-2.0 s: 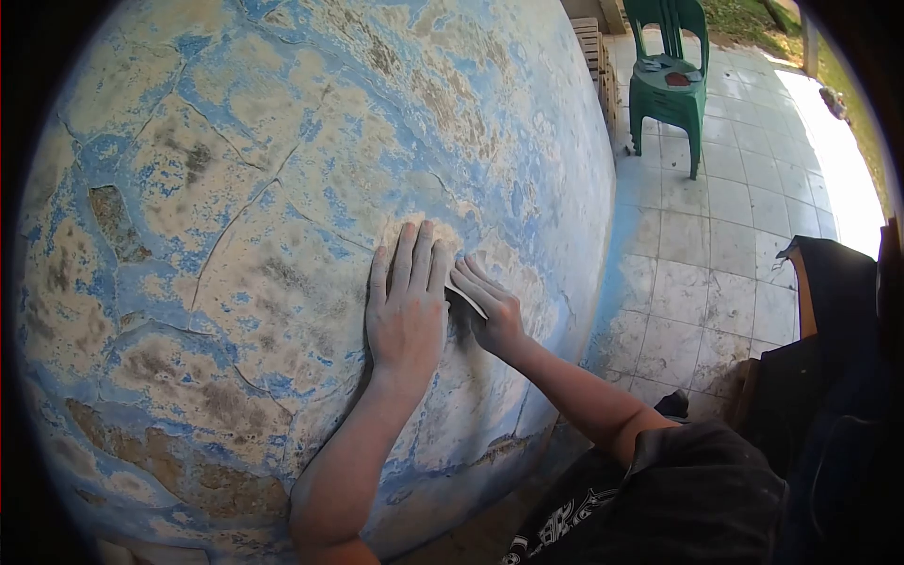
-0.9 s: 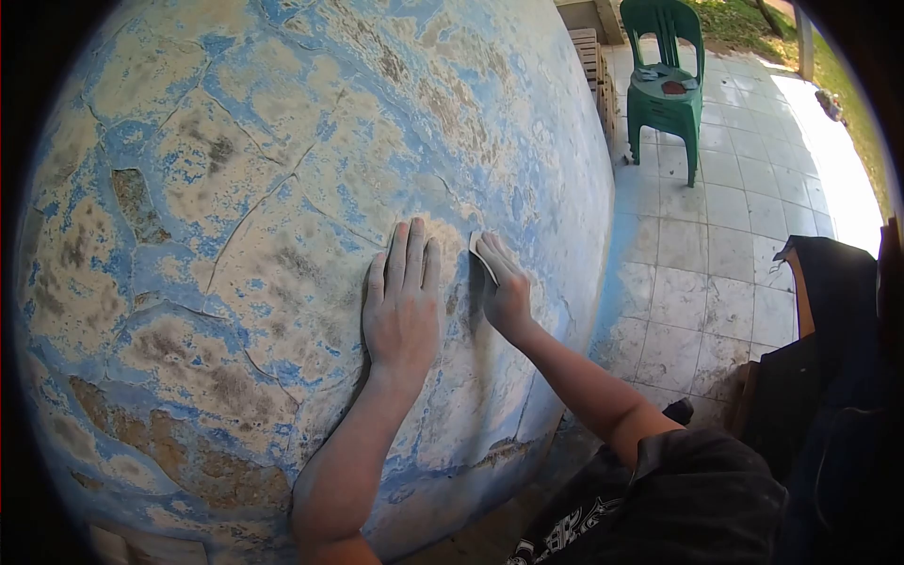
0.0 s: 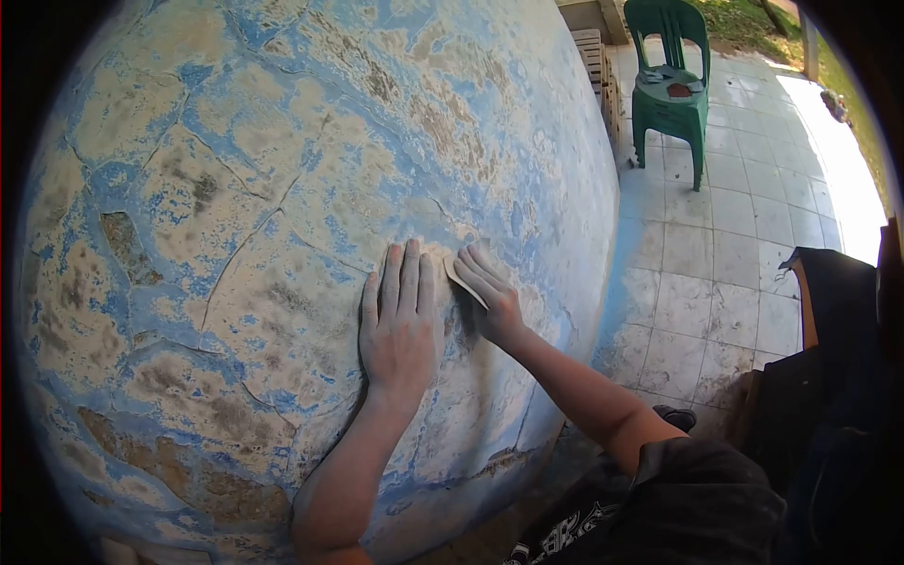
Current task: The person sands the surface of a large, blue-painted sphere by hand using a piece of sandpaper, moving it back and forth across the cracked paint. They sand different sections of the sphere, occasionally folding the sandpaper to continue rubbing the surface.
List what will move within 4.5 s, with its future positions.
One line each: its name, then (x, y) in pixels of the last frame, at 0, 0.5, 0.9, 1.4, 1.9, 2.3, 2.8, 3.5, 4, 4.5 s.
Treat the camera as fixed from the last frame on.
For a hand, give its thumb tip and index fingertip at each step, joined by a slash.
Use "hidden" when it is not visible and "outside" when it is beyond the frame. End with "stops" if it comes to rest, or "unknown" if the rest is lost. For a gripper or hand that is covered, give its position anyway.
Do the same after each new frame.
folded piece of pale sandpaper: (458, 275) (485, 225) (460, 221) (460, 245) (474, 229) (475, 253) (476, 270) (488, 320) (434, 376) (435, 373)
left hand: (431, 311)/(422, 257) (421, 306)/(412, 257) (409, 291)/(399, 240) (398, 261)/(395, 209) (440, 254)/(440, 214) (448, 257)/(447, 227) (403, 368)/(410, 330) (399, 406)/(404, 369) (415, 399)/(413, 368) (417, 395)/(413, 367)
right hand: (470, 283)/(456, 260) (485, 244)/(481, 215) (469, 241)/(457, 206) (486, 256)/(459, 223) (491, 248)/(476, 211) (489, 272)/(475, 237) (488, 289)/(477, 256) (492, 343)/(490, 312) (439, 392)/(435, 366) (444, 388)/(439, 369)

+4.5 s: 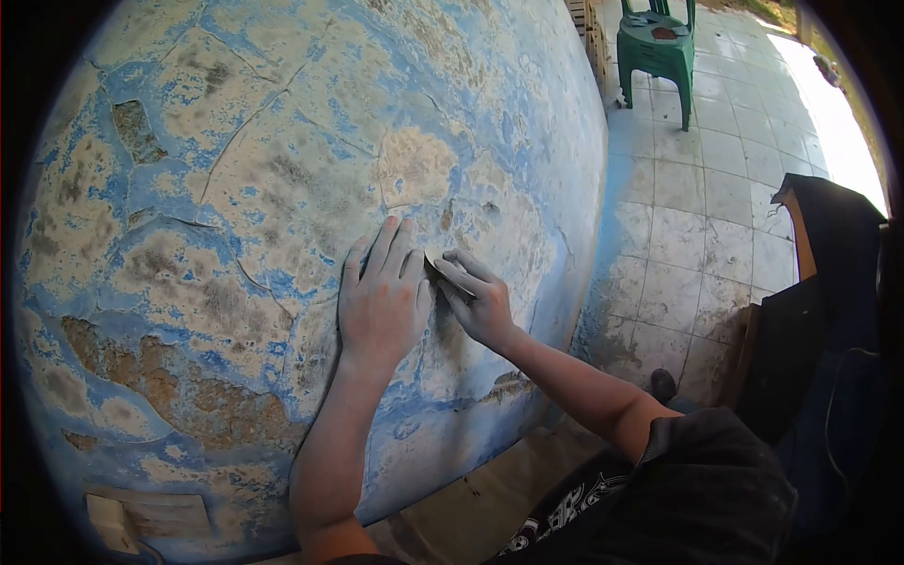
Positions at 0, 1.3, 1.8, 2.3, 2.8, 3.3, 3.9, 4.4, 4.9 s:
folded piece of pale sandpaper: (436, 267) (451, 266) (467, 236) (446, 292) (472, 239) (461, 239) (464, 228) (467, 202) (450, 230)
right hand: (447, 283)/(441, 260) (470, 275)/(448, 243) (466, 248)/(463, 216) (453, 297)/(439, 272) (477, 249)/(471, 217) (461, 248)/(460, 220) (469, 240)/(464, 212) (466, 212)/(468, 185) (451, 252)/(451, 219)

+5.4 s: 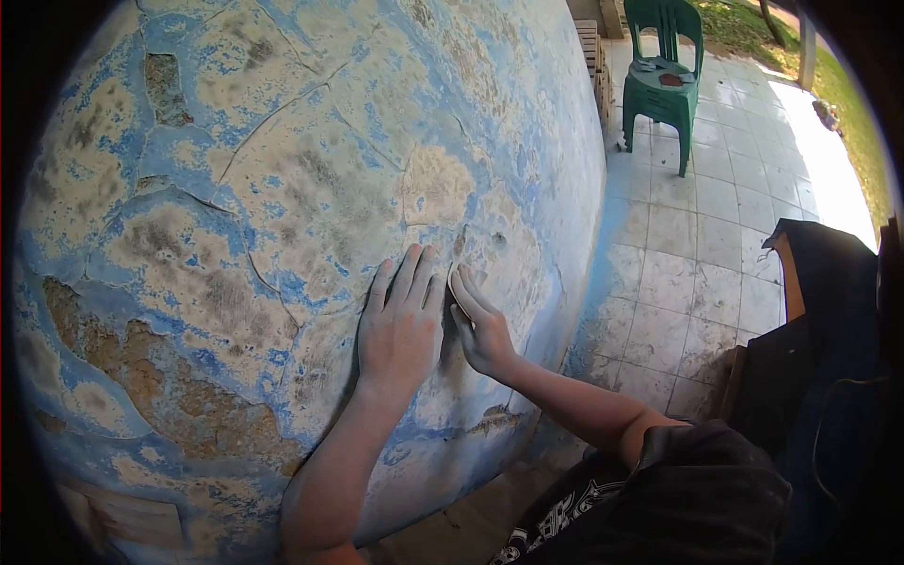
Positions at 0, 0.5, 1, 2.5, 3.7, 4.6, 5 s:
folded piece of pale sandpaper: (455, 287) (459, 295) (473, 245) (463, 271) (473, 240) (460, 289) (463, 271)
right hand: (464, 298)/(460, 264) (463, 312)/(453, 282) (474, 270)/(471, 239) (466, 288)/(462, 259) (474, 259)/(479, 229) (462, 293)/(462, 263) (467, 284)/(462, 254)

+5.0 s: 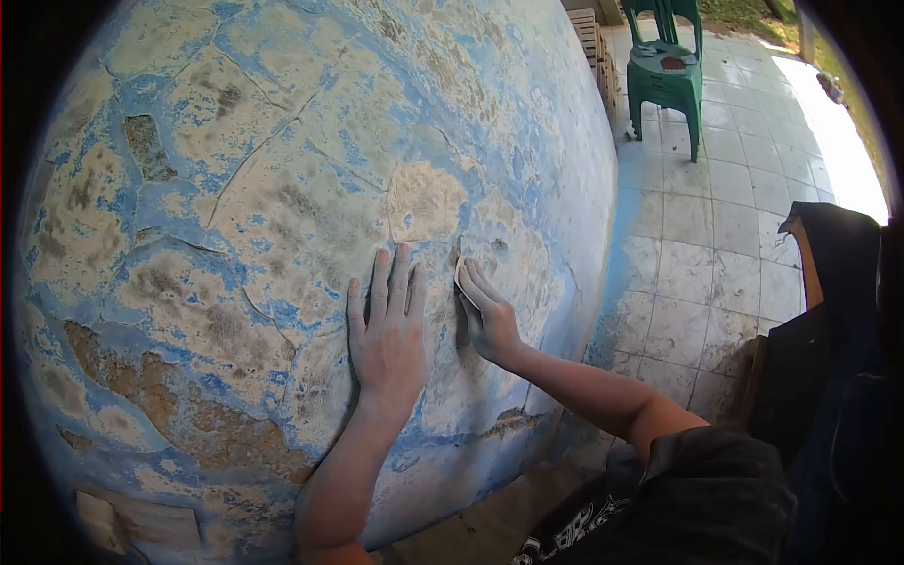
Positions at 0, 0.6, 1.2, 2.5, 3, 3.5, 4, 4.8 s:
folded piece of pale sandpaper: (460, 281) (468, 231) (449, 313) (433, 270) (429, 312) (440, 254) (423, 321) (440, 268)
left hand: (423, 319)/(417, 268) (423, 322)/(421, 273) (415, 313)/(408, 261) (386, 305)/(382, 251) (389, 306)/(386, 251) (399, 314)/(386, 252) stops
right hand: (466, 294)/(458, 265) (470, 258)/(467, 228) (452, 329)/(442, 301) (440, 284)/(428, 254) (439, 317)/(423, 291) (443, 282)/(431, 252) (436, 328)/(418, 299) (446, 281)/(431, 254)

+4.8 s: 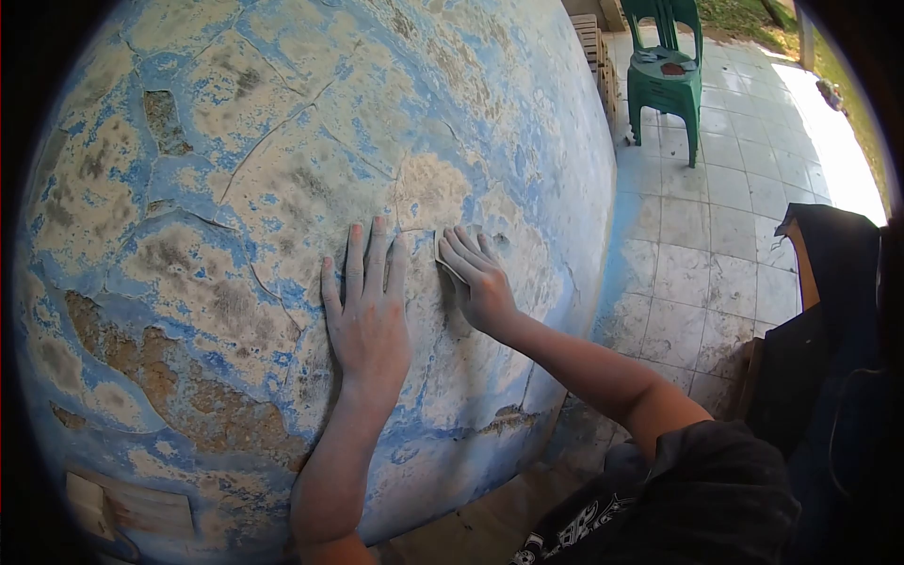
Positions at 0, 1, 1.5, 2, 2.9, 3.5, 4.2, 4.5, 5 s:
folded piece of pale sandpaper: (444, 258) (430, 261) (426, 226) (398, 284) (410, 228) (377, 335) (363, 314) (374, 314) (371, 293)
left hand: (403, 304)/(396, 238) (400, 305)/(394, 242) (368, 328)/(368, 279) (362, 329)/(361, 280) (354, 338)/(348, 289) (333, 325)/(323, 276) (358, 352)/(329, 307) stops
right hand: (450, 271)/(435, 244) (442, 270)/(426, 242) (427, 245)/(426, 217) (407, 296)/(395, 266) (416, 249)/(411, 217) (404, 347)/(376, 329) (379, 326)/(357, 305) (393, 325)/(366, 305) (402, 310)/(368, 305)

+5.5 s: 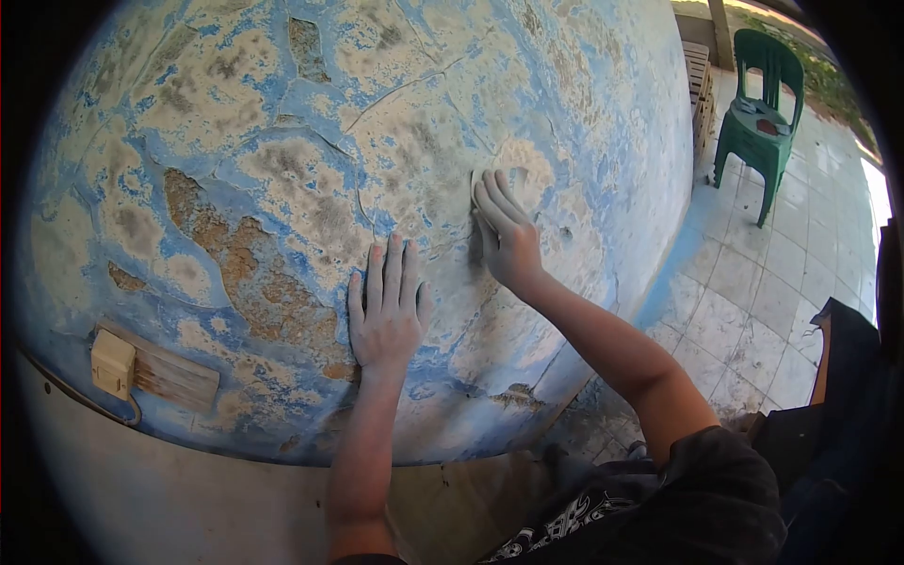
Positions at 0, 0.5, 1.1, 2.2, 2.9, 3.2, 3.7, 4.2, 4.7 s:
folded piece of pale sandpaper: (476, 191) (456, 213) (439, 245) (471, 214) (459, 233) (462, 236) (451, 241) (453, 247) (454, 251)
right hand: (481, 213)/(475, 183) (473, 232)/(459, 207) (461, 252)/(446, 227) (483, 237)/(475, 207) (464, 252)/(457, 219) (470, 256)/(466, 225) (465, 261)/(453, 234) (466, 268)/(454, 239) (469, 270)/(457, 243)

